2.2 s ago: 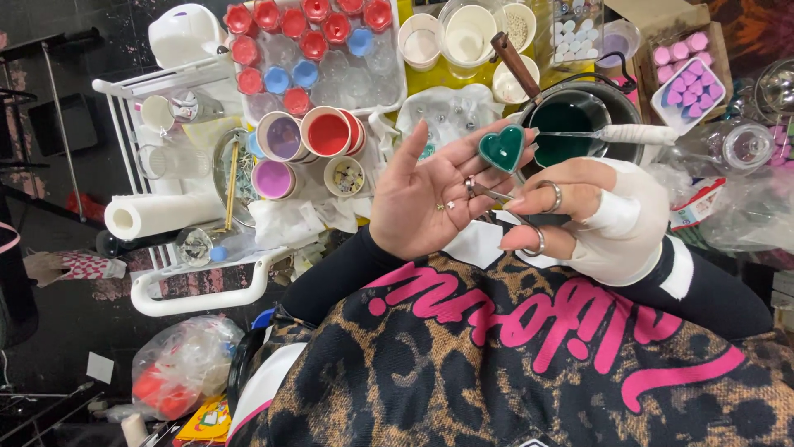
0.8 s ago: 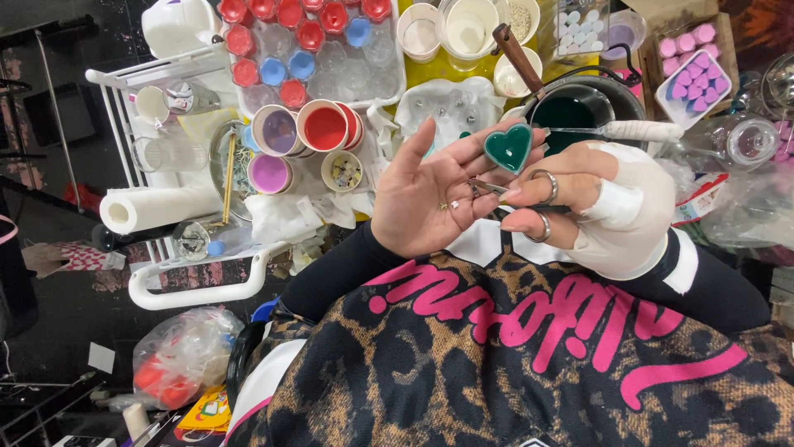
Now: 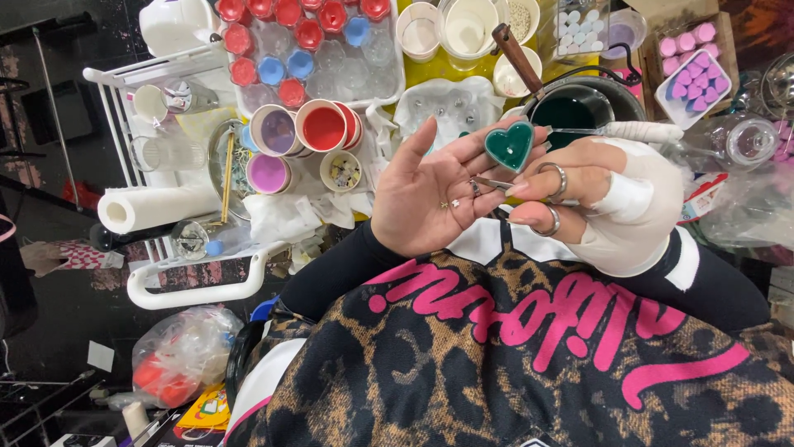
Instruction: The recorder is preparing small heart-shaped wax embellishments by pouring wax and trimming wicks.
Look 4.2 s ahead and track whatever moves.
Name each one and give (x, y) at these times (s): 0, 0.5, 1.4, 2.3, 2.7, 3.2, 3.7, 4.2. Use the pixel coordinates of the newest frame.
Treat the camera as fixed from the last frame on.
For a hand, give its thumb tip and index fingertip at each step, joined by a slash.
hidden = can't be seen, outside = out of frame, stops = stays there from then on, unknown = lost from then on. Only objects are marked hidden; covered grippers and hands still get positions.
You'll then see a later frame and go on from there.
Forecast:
green heart-shaped wax candle: (510, 145) (511, 145) (513, 146) (506, 139) (501, 133) (500, 134) (501, 134) (505, 162)
small metal scissors: (509, 190) (516, 209) (505, 214) (503, 190) (517, 190) (510, 202) (510, 203) (592, 188)
small silver bow charm: (455, 202) (456, 203) (457, 205) (456, 201) (460, 197) (459, 196) (461, 197) (520, 184)
left hand: (427, 113)/(522, 119) (426, 113)/(522, 117) (430, 115)/(524, 119) (427, 118)/(516, 119) (421, 111)/(510, 116) (421, 114)/(508, 106) (422, 115)/(509, 106) (434, 126)/(520, 137)
right hand: (509, 218)/(528, 192) (538, 282)/(547, 230) (506, 282)/(514, 246) (521, 200)/(521, 168) (556, 228)/(568, 166) (524, 238)/(545, 194) (526, 226)/(540, 194) (649, 211)/(639, 170)

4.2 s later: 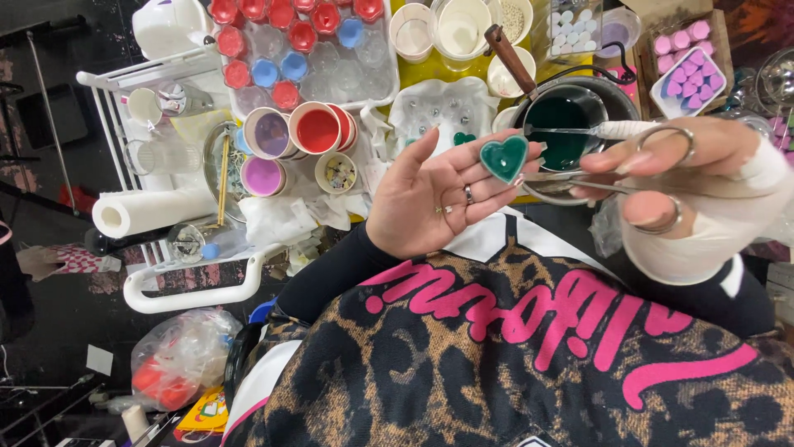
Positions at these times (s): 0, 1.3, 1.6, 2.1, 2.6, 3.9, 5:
small metal scissors: (592, 183) (560, 172) (558, 172) (558, 176) (608, 181) (575, 166) (503, 229)
small silver bow charm: (519, 180) (519, 165) (517, 164) (517, 165) (512, 163) (511, 159) (501, 144)
left hand: (431, 122)/(518, 132) (437, 131)/(516, 148) (435, 132)/(515, 149) (436, 133)/(516, 150) (434, 133)/(514, 145) (431, 129)/(512, 142) (421, 121)/(504, 130)
right hand: (650, 205)/(639, 163) (560, 217)/(568, 160) (566, 222)/(572, 161) (574, 229)/(569, 163) (661, 225)/(641, 161) (596, 179)/(609, 157) (519, 281)/(519, 223)

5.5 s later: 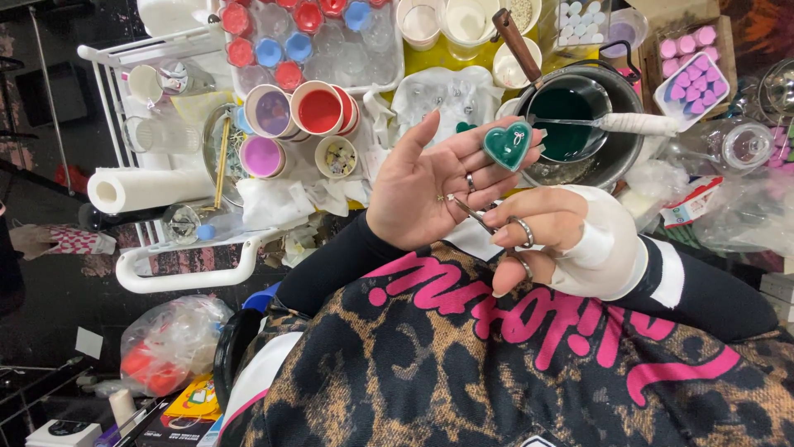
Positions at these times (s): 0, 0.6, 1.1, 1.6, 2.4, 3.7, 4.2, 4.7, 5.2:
green heart-shaped wax candle: (507, 144) (509, 146) (512, 147) (513, 146) (517, 147) (521, 150) stops
small silver bow charm: (517, 138) (519, 138) (522, 139) (523, 139) (527, 140) (532, 143) stops
left hand: (433, 108)/(519, 119) (432, 108)/(520, 120) (432, 108)/(524, 122) (431, 103)/(525, 121) (433, 103)/(529, 121) (435, 102)/(535, 122) (437, 106)/(537, 126) stops
right hand: (499, 276)/(508, 233) (495, 258)/(507, 231) (504, 249)/(510, 225) (500, 273)/(509, 230) (500, 250)/(510, 225) (499, 288)/(505, 253) (496, 268)/(508, 222) (500, 262)/(509, 223) (507, 235)/(512, 222)

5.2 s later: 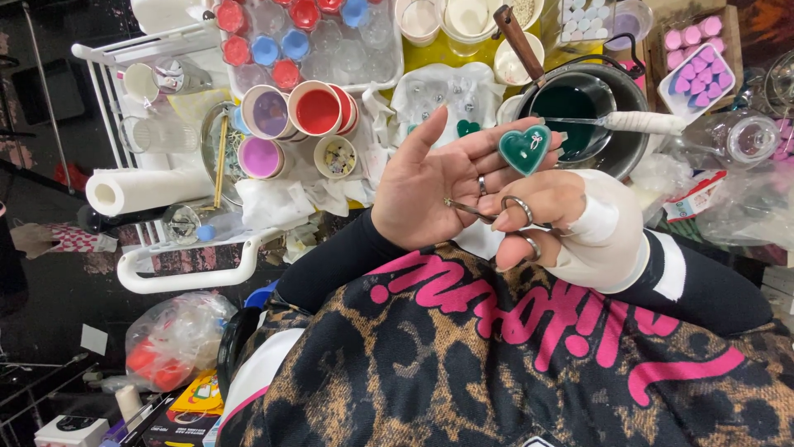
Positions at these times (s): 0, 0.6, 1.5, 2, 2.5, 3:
green heart-shaped wax candle: (525, 149) (513, 152) (511, 154) (511, 155) (510, 159) (508, 161)
small metal scissors: (491, 220) (609, 184) (560, 185) (563, 191) (557, 170) (551, 171)
small silver bow charm: (536, 142) (523, 145) (522, 150) (522, 150) hidden hidden
tiny pearl charm: (448, 202) (530, 165) (519, 166) (521, 174) (521, 164) (516, 165)
left hand: (437, 101)/(533, 126) (432, 105)/(527, 124) (437, 109)/(525, 131) (437, 108)/(526, 132) (439, 112)/(520, 139) (439, 114)/(522, 138)
right hand: (508, 234)/(513, 221) (640, 233)/(642, 191) (566, 235)/(579, 173) (581, 212)/(581, 192) (572, 177)/(562, 166) (571, 177)/(552, 166)

